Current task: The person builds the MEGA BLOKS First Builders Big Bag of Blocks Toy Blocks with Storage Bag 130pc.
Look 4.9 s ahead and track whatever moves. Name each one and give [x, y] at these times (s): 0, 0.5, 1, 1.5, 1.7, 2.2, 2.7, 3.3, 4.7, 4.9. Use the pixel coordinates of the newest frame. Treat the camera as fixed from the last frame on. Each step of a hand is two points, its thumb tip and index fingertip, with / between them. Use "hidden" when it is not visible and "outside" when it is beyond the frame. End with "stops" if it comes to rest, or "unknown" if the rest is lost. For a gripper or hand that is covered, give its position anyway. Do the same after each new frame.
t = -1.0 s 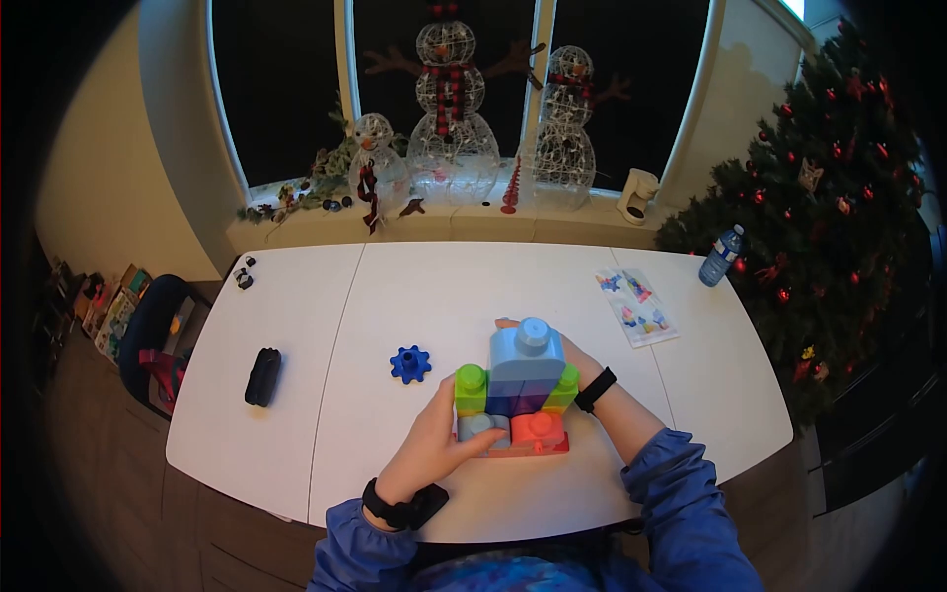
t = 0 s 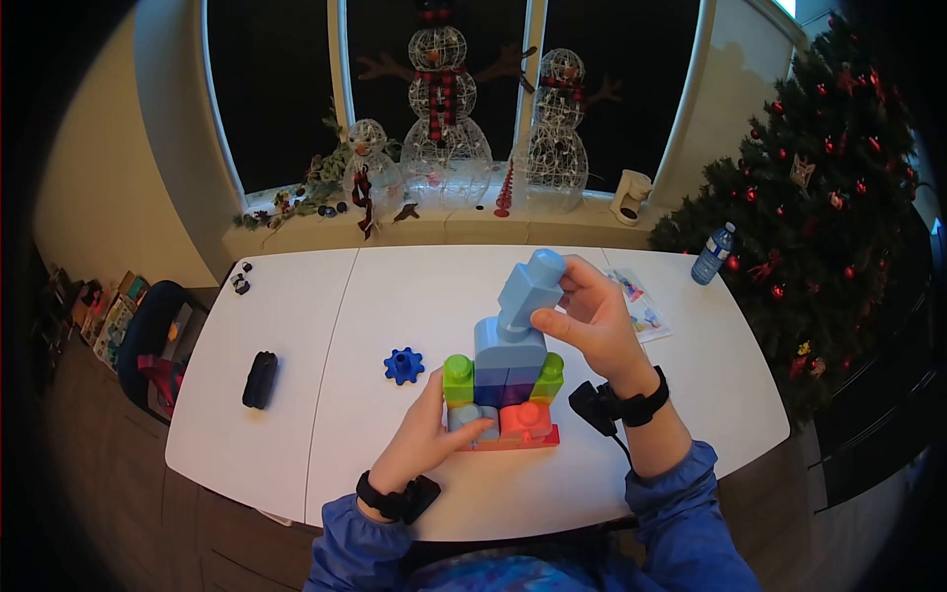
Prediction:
light blue single-stud block: [533, 289] [517, 305] stops
dark blue gear piece: [402, 364] [402, 364] [407, 364] [402, 407] [449, 450] [471, 449] [470, 444] stops
left hand: [489, 424]/[465, 366] [483, 425]/[458, 362] [405, 369]/[392, 355] [418, 433]/[399, 403] [455, 482]/[439, 437] [479, 476]/[460, 426] [478, 466]/[444, 358] [480, 412]/[471, 350] [488, 401]/[494, 379] [489, 401]/[495, 379]
right hand: [531, 319]/[528, 262] [514, 346]/[516, 291] [535, 383]/[537, 345] [536, 380]/[538, 346] [536, 380]/[538, 346] [537, 380]/[537, 346] [536, 379]/[535, 347] [543, 358]/[540, 342] [529, 458]/[541, 458] [527, 449]/[538, 453]

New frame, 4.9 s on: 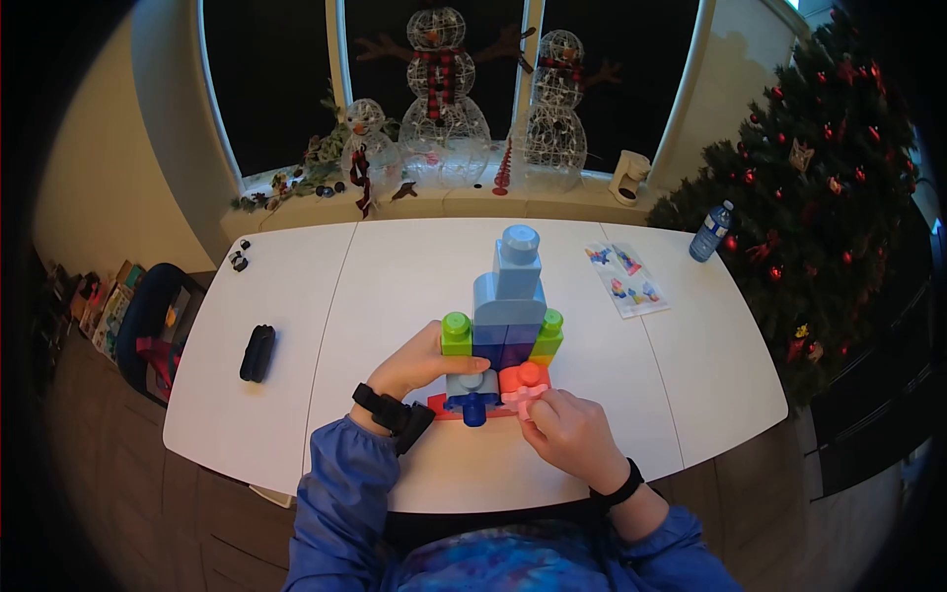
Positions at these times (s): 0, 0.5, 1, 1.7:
multicolored block tower on red base: [503, 351] [501, 348] [493, 281] [495, 287]
light blue single-stud block: [518, 262] [514, 258] [501, 189] [505, 195]
dark blue gear piece: [472, 407] [471, 403] [466, 321] [469, 333]
pink gear piece: [524, 401] [527, 400] [517, 323] [518, 330]
left hand: [487, 364]/[493, 343] [476, 419]/[434, 315] [468, 329]/[450, 253] [469, 337]/[453, 260]
right hand: [527, 415]/[537, 417] [525, 417]/[559, 312] [513, 337]/[537, 252] [516, 347]/[543, 261]

